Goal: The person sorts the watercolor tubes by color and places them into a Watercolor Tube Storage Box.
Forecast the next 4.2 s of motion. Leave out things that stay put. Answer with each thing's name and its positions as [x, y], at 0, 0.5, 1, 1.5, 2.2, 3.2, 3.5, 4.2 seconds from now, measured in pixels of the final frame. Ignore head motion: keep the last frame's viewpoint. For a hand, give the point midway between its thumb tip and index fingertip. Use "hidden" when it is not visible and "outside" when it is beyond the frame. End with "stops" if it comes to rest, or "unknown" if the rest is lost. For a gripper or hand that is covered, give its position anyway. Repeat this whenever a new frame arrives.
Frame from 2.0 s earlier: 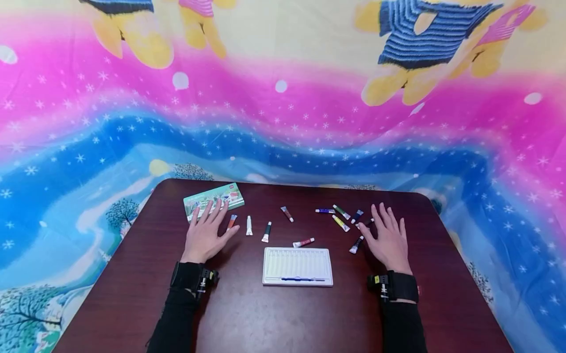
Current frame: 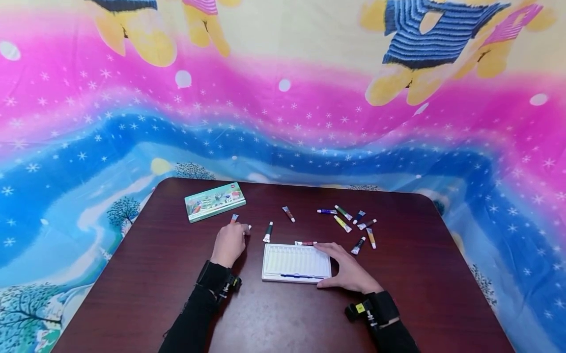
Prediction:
white paint tube: [247, 228] [257, 234] [264, 248] [269, 255] [268, 257] [274, 260] stops
left hand: [247, 234] [259, 232] [268, 250] [272, 257] [273, 256] [275, 264] stops
right hand: [316, 266] [315, 266] [315, 266] [315, 266] [315, 265] [316, 266] [327, 240] [339, 225]

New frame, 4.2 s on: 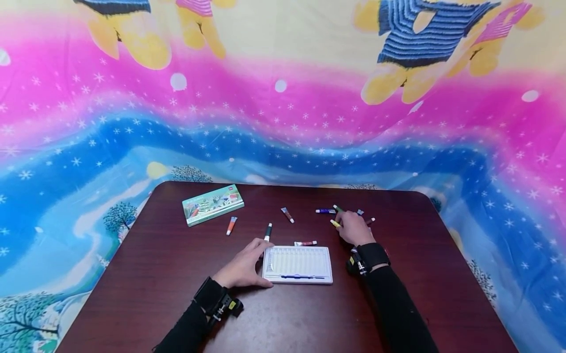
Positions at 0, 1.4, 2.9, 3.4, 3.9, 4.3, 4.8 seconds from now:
lemon yellow paint tube: [337, 225] [286, 257] [282, 261] stops
right hand: [337, 224] [284, 260] [280, 262] [281, 262] [292, 267] [313, 269] [321, 262]

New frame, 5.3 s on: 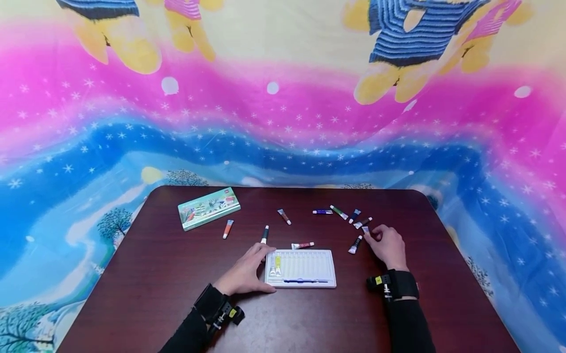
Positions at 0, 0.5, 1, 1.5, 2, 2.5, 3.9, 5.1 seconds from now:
ochre yellow paint tube: [367, 232] [379, 225] [388, 222] [380, 224] [371, 222] [293, 250] [284, 263] [284, 263]
right hand: [371, 234] [380, 224] [390, 214] [385, 212] [371, 214] [293, 246] [281, 262] [283, 265]

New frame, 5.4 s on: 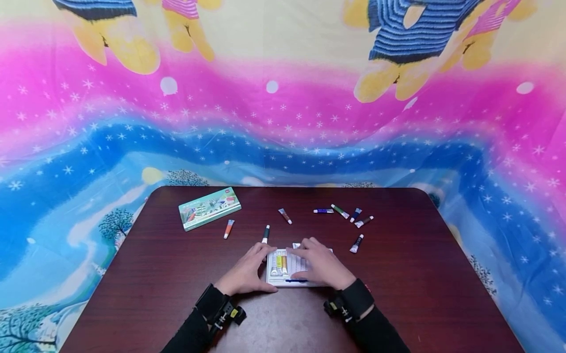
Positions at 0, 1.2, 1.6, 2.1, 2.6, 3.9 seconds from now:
orange paint tube: [228, 228] [230, 227] [231, 232] [232, 233] [223, 227] [259, 234]
left hand: [279, 269] [233, 238] [232, 234] [229, 221] [222, 211] [264, 231]
right hand: [289, 265] [307, 269] stops

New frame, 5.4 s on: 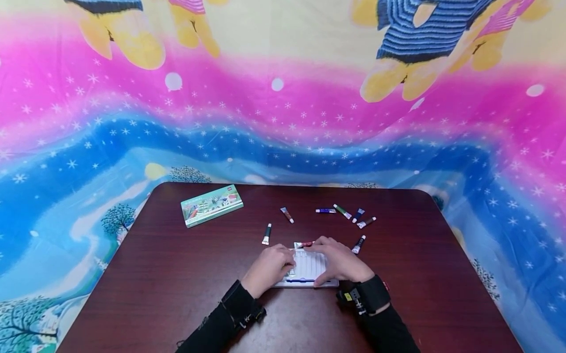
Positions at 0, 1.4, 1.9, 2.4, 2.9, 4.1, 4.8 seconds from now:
red paint tube: [304, 244] [304, 244] [304, 244] [305, 244] [304, 245] [320, 235] [325, 232]
left hand: [296, 268] [283, 269] stops
right hand: [308, 268] [310, 266] [317, 243] [312, 248] [308, 247] [321, 217] [322, 222]

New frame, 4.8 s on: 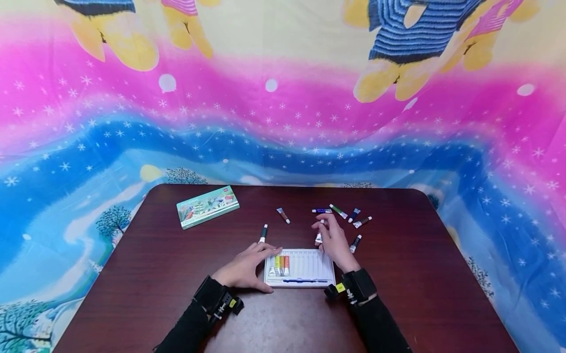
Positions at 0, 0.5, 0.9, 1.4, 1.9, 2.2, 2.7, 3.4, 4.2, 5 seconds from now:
red paint tube: [320, 232] [315, 231] [306, 241] [295, 261] [293, 261] stops
right hand: [318, 222] [313, 222] [302, 239] [292, 260] [291, 260] [290, 261] [291, 264] [294, 266] [294, 266] [302, 268]

